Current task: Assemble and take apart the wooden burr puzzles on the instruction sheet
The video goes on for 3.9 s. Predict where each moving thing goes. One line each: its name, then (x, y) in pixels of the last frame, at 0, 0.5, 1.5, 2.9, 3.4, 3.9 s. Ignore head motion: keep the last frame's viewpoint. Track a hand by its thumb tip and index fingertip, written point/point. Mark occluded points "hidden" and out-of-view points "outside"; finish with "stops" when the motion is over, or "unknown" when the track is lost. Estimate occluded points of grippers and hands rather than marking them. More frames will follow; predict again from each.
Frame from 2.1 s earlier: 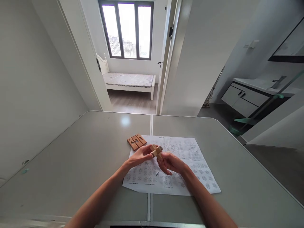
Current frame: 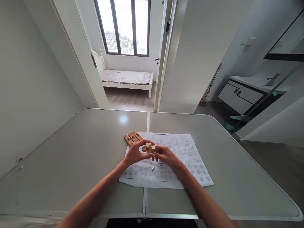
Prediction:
light wooden burr piece: (148, 148) (147, 146) (151, 149) (144, 138) (145, 145) (143, 144)
light wooden burr piece: (150, 149) (149, 147) (152, 149) (154, 139) stops
light wooden burr piece: (152, 149) (151, 147) (154, 151) (157, 143) (157, 144) (154, 145)
left hand: (164, 152)/(163, 141) (164, 148)/(162, 138) (161, 153)/(169, 145) (158, 140)/(153, 131) (155, 147)/(157, 138) (160, 143)/(159, 133)
right hand: (162, 151)/(159, 150) (160, 149)/(159, 149) (162, 151)/(163, 159) (166, 143)/(162, 146) (166, 142)/(162, 145) (163, 143)/(163, 146)

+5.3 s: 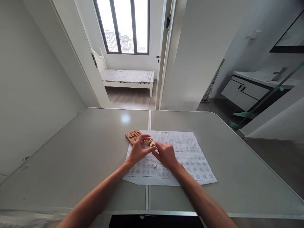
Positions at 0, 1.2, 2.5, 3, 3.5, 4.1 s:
light wooden burr piece: (153, 144) (153, 146) (147, 146) stops
left hand: (166, 144)/(161, 135) (161, 143)/(159, 132) (157, 145)/(164, 139) (164, 151)/(168, 147) (166, 157)/(170, 151) (166, 157)/(170, 152)
right hand: (162, 145)/(164, 147) (162, 145)/(161, 143) (167, 142)/(165, 138) (166, 144)/(164, 142) (166, 145)/(163, 145) (167, 146)/(163, 145)

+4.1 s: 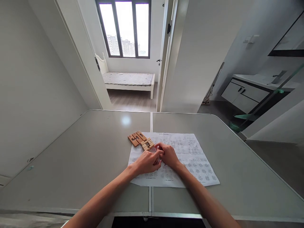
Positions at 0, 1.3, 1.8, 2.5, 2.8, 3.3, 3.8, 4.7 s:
left hand: (169, 158)/(173, 153) (169, 158)/(173, 153) (168, 158)/(173, 153) (167, 158)/(172, 154) (163, 145)/(165, 145) (148, 131)/(149, 129) (154, 135)/(151, 131) (155, 138)/(150, 131)

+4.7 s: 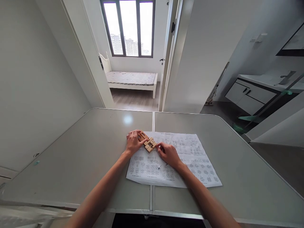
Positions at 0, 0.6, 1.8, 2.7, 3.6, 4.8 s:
left hand: (157, 137)/(152, 130) (156, 135)/(150, 130) (154, 134)/(148, 127) (155, 135)/(148, 127) (154, 134)/(148, 126) (156, 133)/(149, 123)

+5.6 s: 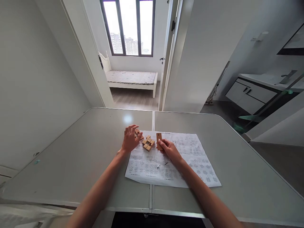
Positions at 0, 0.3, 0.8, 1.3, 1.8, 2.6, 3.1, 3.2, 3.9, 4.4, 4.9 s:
brown notched wooden piece: (138, 132) (137, 132) (139, 134) (139, 134) (139, 134) (137, 134) (135, 133) (135, 133) (134, 132) (137, 130) (152, 139)
brown notched wooden piece: hidden hidden hidden hidden hidden (128, 130) (128, 131) (128, 131) (128, 131) (133, 131) (145, 148)
left hand: (153, 131)/(151, 125) (151, 132)/(148, 125) (154, 135)/(149, 126) (154, 135)/(149, 124) (154, 136)/(150, 124) (152, 135)/(150, 127) (147, 134)/(149, 128) (147, 133)/(149, 127) (146, 133)/(147, 126) (149, 128)/(147, 123) (164, 140)/(168, 135)

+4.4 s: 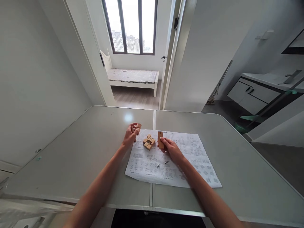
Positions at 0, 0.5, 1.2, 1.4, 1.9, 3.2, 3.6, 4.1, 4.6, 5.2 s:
brown slotted wooden piece: (161, 140) (159, 140) (165, 139) (165, 139) (165, 139) hidden (157, 142) (159, 153) (160, 155) (154, 148)
brown notched wooden piece: (138, 129) (153, 137) (163, 144) (165, 146) (165, 145) hidden (158, 148) (157, 157) (157, 160) (162, 155)
brown notched wooden piece: (133, 129) (145, 146) (142, 141) (145, 140) (145, 138) (149, 137) (148, 138) (153, 143) (153, 144) (151, 140)
left hand: (149, 127)/(148, 122) (165, 138)/(168, 133) (155, 130)/(161, 127) (156, 128)/(160, 125) (157, 128)/(161, 127) (162, 132)/(164, 132) (163, 134)/(164, 135) (165, 138)/(166, 142) (168, 140)/(168, 149) (161, 130)/(165, 137)

